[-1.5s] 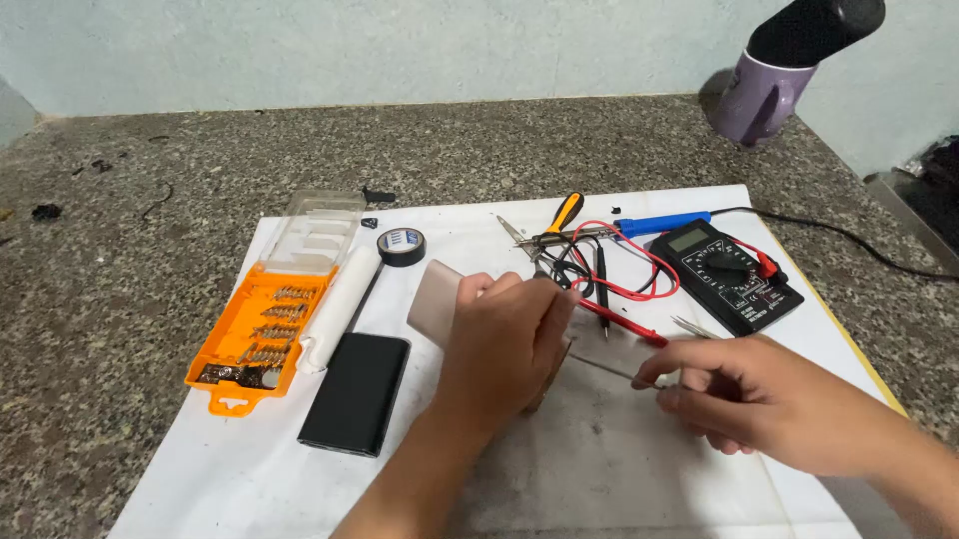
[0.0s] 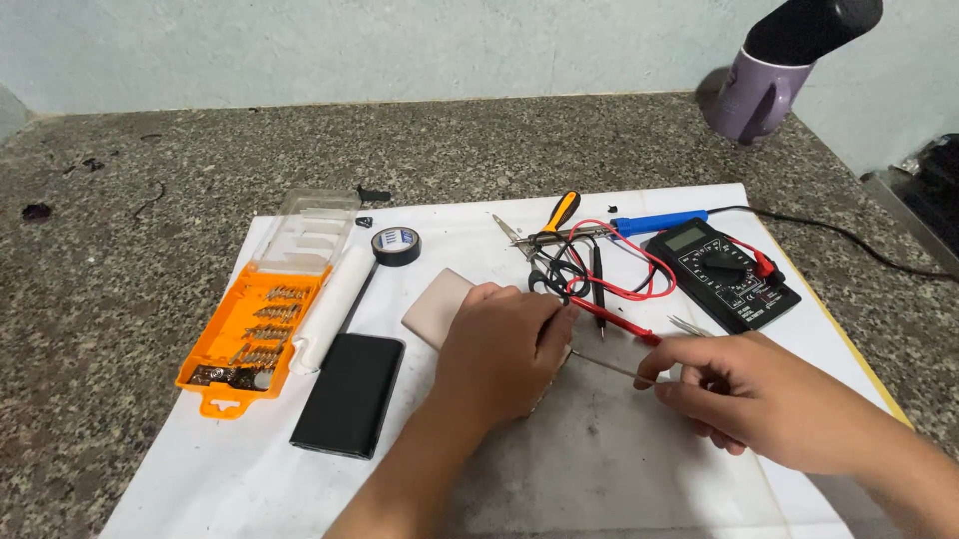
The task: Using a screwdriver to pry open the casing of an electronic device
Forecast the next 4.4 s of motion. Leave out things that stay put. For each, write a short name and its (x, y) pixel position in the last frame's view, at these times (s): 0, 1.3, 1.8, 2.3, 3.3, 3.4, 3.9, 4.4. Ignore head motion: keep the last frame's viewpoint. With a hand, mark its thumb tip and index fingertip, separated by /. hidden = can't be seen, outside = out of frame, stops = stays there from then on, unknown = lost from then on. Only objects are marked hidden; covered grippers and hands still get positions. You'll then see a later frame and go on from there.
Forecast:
blue-handled screwdriver: (668, 389) (674, 409) (668, 383) (670, 398) (675, 386) stops
right hand: (658, 386)/(639, 405) (659, 407)/(640, 407) (662, 393)/(642, 403) (659, 400)/(643, 408) (663, 396)/(656, 411) (667, 401)/(653, 404) (659, 401)/(642, 397) (666, 407)/(653, 392)

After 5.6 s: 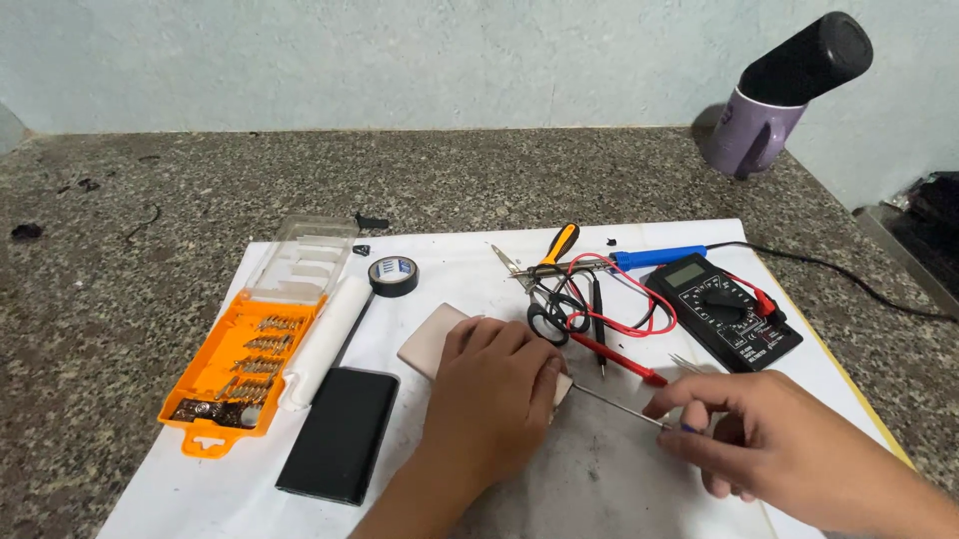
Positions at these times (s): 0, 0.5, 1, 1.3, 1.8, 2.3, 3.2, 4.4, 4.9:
right hand: (659, 437)/(644, 441) (673, 407)/(641, 428) (649, 453)/(651, 443) (676, 427)/(641, 442) (669, 425)/(661, 441) (677, 442)/(652, 428) (686, 419)/(659, 439) (678, 431)/(647, 413) (678, 423)/(661, 445)

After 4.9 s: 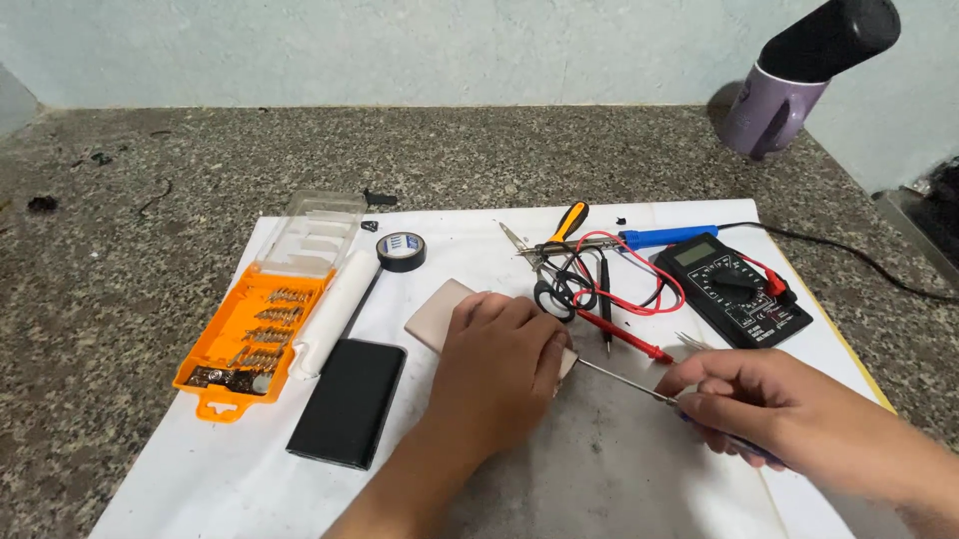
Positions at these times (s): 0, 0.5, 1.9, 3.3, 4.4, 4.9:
right hand: (684, 400)/(665, 421) (674, 414)/(678, 446) (691, 383)/(675, 404) (679, 400)/(649, 390) (691, 418)/(643, 371) (699, 399)/(656, 387)

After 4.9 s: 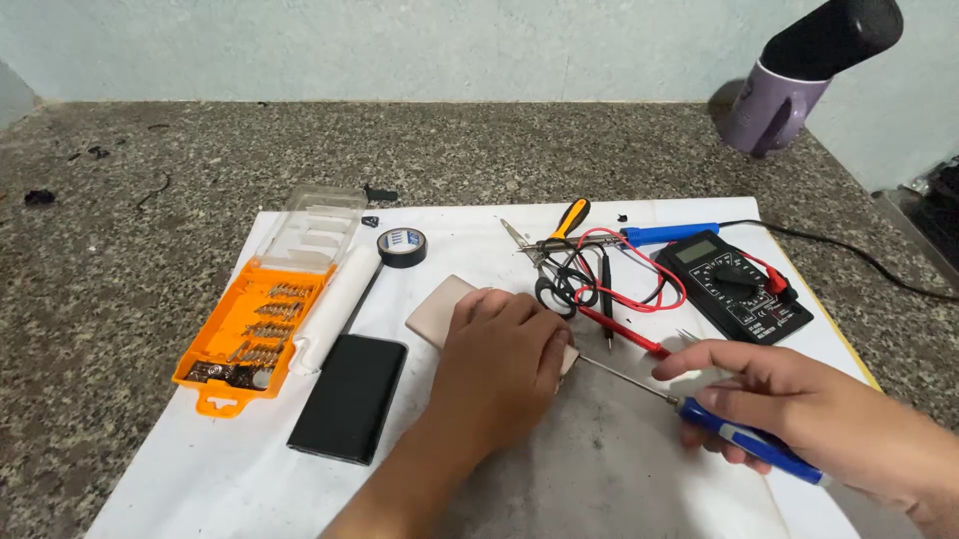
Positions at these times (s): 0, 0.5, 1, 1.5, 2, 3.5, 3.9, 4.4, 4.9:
right hand: (700, 396)/(657, 385) (687, 415)/(667, 389) (685, 414)/(662, 380) (691, 395)/(658, 379) (693, 384)/(653, 369) (693, 397)/(647, 362) (687, 420)/(644, 361) (696, 390)/(639, 353) (677, 387)/(639, 375)

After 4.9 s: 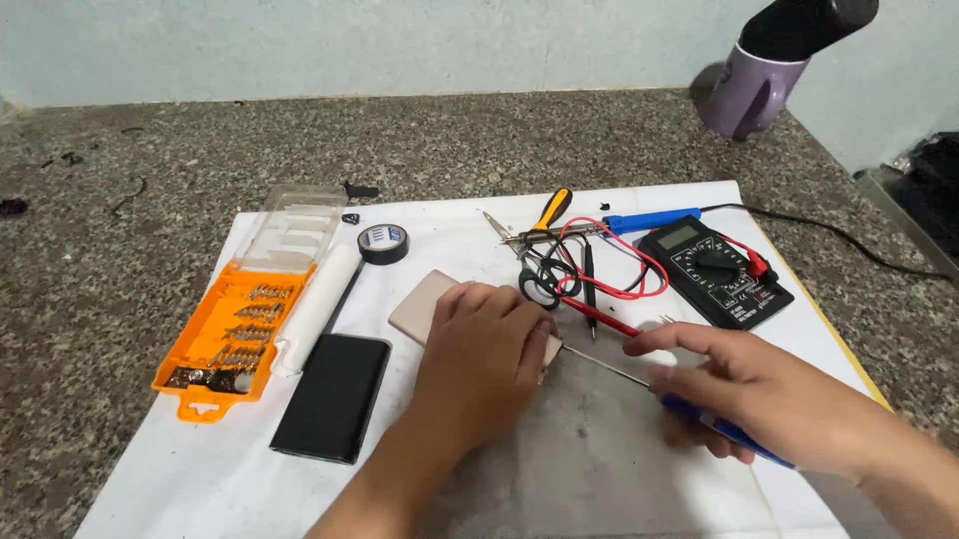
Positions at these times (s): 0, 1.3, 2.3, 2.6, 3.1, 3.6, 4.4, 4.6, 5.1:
right hand: (659, 375)/(623, 363) (660, 404)/(629, 375) (669, 374)/(625, 372) (661, 394)/(630, 363) (670, 379)/(625, 355) (671, 371)/(646, 390) (663, 387)/(637, 356) (662, 388)/(641, 360) (667, 392)/(653, 362)

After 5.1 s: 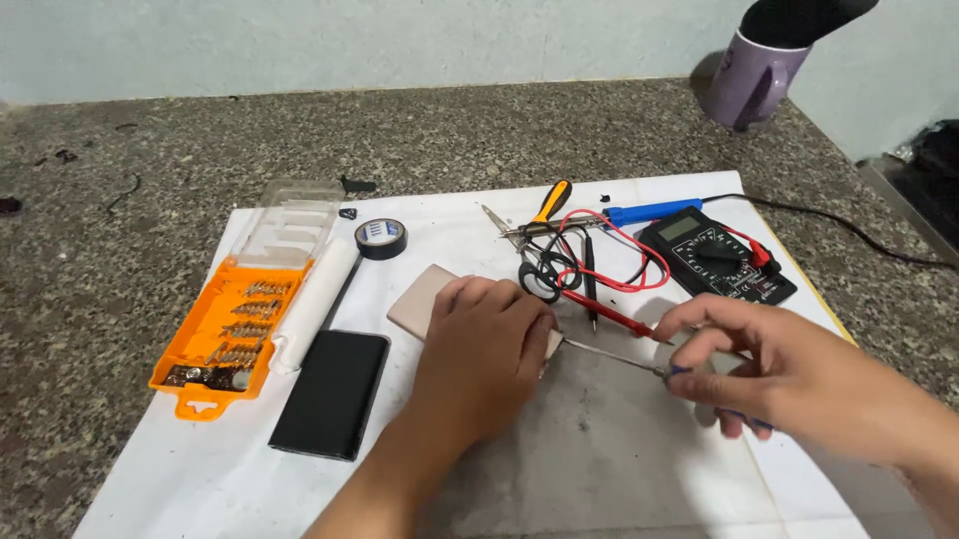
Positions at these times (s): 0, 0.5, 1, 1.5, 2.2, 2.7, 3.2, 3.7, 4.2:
right hand: (670, 383)/(655, 353) (674, 360)/(645, 353) (670, 361)/(648, 371) (676, 366)/(642, 370) (677, 357)/(639, 364) (673, 381)/(644, 360) (675, 380)/(633, 365) (689, 362)/(632, 337) (684, 373)/(630, 324)

